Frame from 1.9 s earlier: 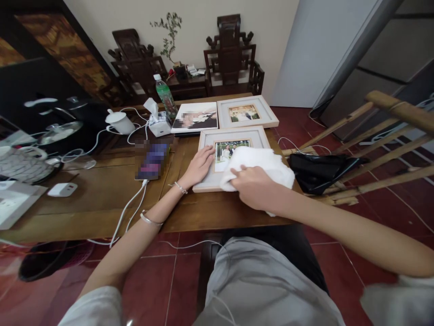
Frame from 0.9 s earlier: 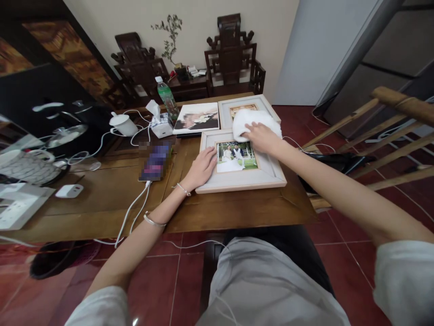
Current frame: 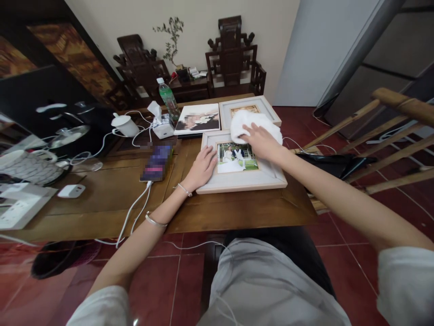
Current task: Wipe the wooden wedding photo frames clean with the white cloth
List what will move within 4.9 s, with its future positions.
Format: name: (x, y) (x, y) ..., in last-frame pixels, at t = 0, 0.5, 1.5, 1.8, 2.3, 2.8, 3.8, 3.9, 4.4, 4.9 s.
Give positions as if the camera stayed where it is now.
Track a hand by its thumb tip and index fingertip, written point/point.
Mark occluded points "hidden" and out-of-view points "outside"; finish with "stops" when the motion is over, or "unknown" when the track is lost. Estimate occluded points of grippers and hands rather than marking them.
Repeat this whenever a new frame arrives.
white cloth: (255, 127) (261, 166) (259, 168) (252, 152) (252, 152) (235, 150) (267, 164) (276, 163) (247, 165) (281, 148)
left hand: (216, 159)/(217, 152) (214, 158)/(215, 151) (214, 159)/(215, 151) (215, 159)/(215, 151) (215, 158)/(216, 151) (208, 148)/(211, 143) (219, 160)/(215, 148) (219, 161)/(216, 150) stops
right hand: (254, 143)/(238, 139) (261, 181)/(248, 188) (259, 186)/(241, 191) (249, 168)/(230, 165) (249, 169)/(231, 169) (226, 168)/(215, 167) (253, 183)/(245, 183) (263, 182)/(252, 182) (239, 183)/(227, 183) (280, 165)/(264, 166)

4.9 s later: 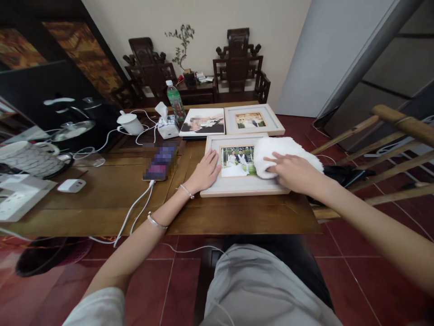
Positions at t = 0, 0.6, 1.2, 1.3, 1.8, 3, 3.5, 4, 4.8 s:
white cloth: (285, 157) (230, 135) (286, 151) (292, 167) (266, 135) (263, 153) (259, 151) (245, 159) (242, 143)
left hand: (221, 166)/(220, 155) (221, 165)/(221, 156) (221, 165)/(219, 156) (221, 166)/(219, 156) (220, 166)/(219, 156) (221, 165)/(220, 156) (215, 165)/(220, 155) (214, 165)/(220, 154) (217, 157)/(217, 146)
right hand: (283, 173)/(266, 173) (224, 146)/(217, 147) (282, 165)/(272, 166) (288, 183)/(274, 184) (264, 150)/(251, 147) (259, 169)/(247, 167) (257, 167)/(238, 160) (245, 175)/(225, 175) (235, 160)/(222, 157)

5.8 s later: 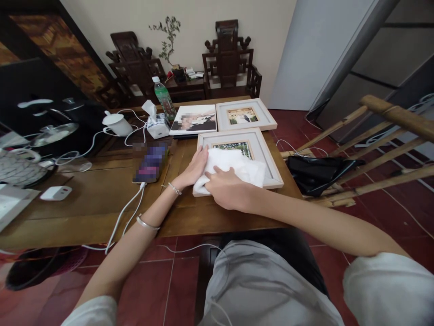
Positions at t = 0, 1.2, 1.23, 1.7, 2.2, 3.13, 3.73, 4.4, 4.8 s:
white cloth: (232, 170) (224, 132) (222, 135) (264, 127) (275, 173) (247, 180) (245, 148) (229, 146) (222, 131)
left hand: (208, 153)/(210, 145) (212, 162)/(213, 153) (212, 162)/(213, 153) (212, 163)/(213, 153) (212, 163)/(213, 152) (212, 163)/(213, 152) (211, 163)/(213, 153) (206, 150)/(206, 142) (209, 154)/(197, 135)
right hand: (217, 192)/(211, 194) (217, 141)/(211, 143) (212, 142)/(207, 144) (256, 136)/(249, 136) (273, 186)/(255, 190) (248, 196)/(227, 198) (243, 164)/(225, 163) (222, 161)/(211, 162) (209, 145)/(201, 144)

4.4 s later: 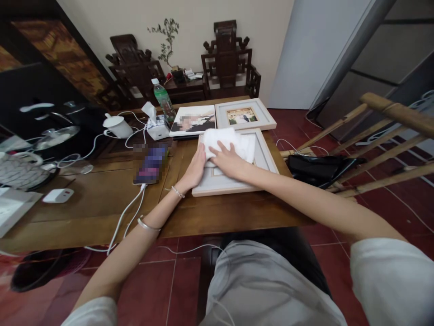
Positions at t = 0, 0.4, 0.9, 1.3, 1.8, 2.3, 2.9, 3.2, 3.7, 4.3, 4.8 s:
white cloth: (229, 147) (221, 132) (246, 171) (272, 163) (279, 157) (281, 168) stops
wooden frame with green garden wedding photo: (232, 161) (232, 161) (232, 161) (233, 160) (224, 150) (237, 98) (272, 98) (280, 99) (290, 79) (280, 81) (253, 109)
wooden frame with golden wedding photo: (241, 116) (241, 116) (241, 116) (241, 116) (241, 116) (241, 116) (241, 116) (235, 116) (250, 114) (230, 132) (220, 163)
left hand: (206, 151)/(206, 143) (209, 155)/(197, 135) (213, 158)/(210, 146) (207, 160)/(197, 145) (190, 150)/(194, 148) (201, 107)/(209, 113) (229, 129)/(232, 130) (232, 124)/(228, 127) (234, 117)/(232, 115) (190, 156)/(186, 148) (186, 195)/(183, 183)
right hand: (222, 161)/(211, 163) (209, 146)/(201, 145) (248, 184)/(227, 194) (286, 181)/(257, 182) (301, 180)/(275, 179) (311, 96)/(278, 114) (308, 115)/(308, 105) (316, 115)/(318, 107) (335, 99)/(340, 86) (323, 95)/(323, 84) (282, 113)/(281, 107)

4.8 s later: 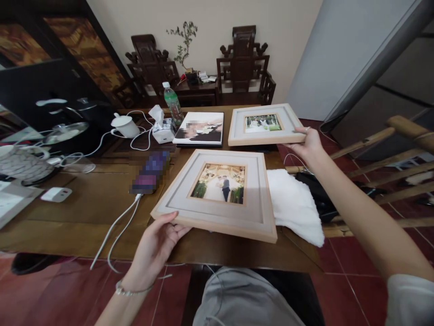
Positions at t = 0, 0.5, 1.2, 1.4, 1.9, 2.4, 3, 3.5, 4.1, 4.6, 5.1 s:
white cloth: (292, 203) (292, 203) (292, 203) (292, 203) (286, 204) (287, 207) (303, 217) (297, 196) (364, 200) (336, 173) (272, 190)
wooden frame with green garden wedding photo: (263, 123) (258, 125) (251, 127) stops
wooden frame with golden wedding photo: (219, 185) (220, 180) (213, 180) (214, 180) (215, 195) (212, 199) (211, 197) (213, 195) (220, 194) (229, 188) (229, 182)
left hand: (179, 215)/(178, 199) (184, 213)/(182, 197) (166, 212)/(167, 198) (169, 211)/(169, 199) (172, 211)/(169, 206) (171, 210)/(172, 202) (171, 209)/(172, 203) (172, 210)/(169, 205) (180, 210)/(176, 209) (196, 211)/(192, 207) (201, 176)/(204, 160)

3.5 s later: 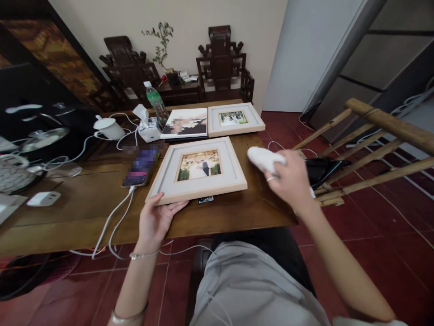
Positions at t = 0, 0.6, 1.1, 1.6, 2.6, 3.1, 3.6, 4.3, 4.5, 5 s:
white cloth: (270, 163) (315, 156) (295, 138) (252, 163) (250, 144) (223, 135) (242, 131) (260, 153) (253, 138) (267, 172)
wooden frame with golden wedding photo: (199, 166) (206, 165) (215, 164) (217, 165) (220, 159) stops
left hand: (166, 193)/(164, 190) (174, 192)/(171, 192) (189, 193)/(185, 191) (191, 165)/(193, 151) (193, 164)/(203, 151) (197, 160)/(204, 151) (194, 164)/(204, 151) (193, 164)/(203, 152) (193, 163)/(203, 152) (197, 161)/(203, 151)
right hand: (268, 169)/(270, 172) (324, 131)/(331, 140) (291, 146)/(301, 115) (250, 178)/(232, 179) (252, 157)/(236, 152) (218, 147)/(208, 146) (235, 139)/(230, 142) (260, 165)/(247, 168) (253, 148)/(240, 147) (268, 187)/(251, 189)

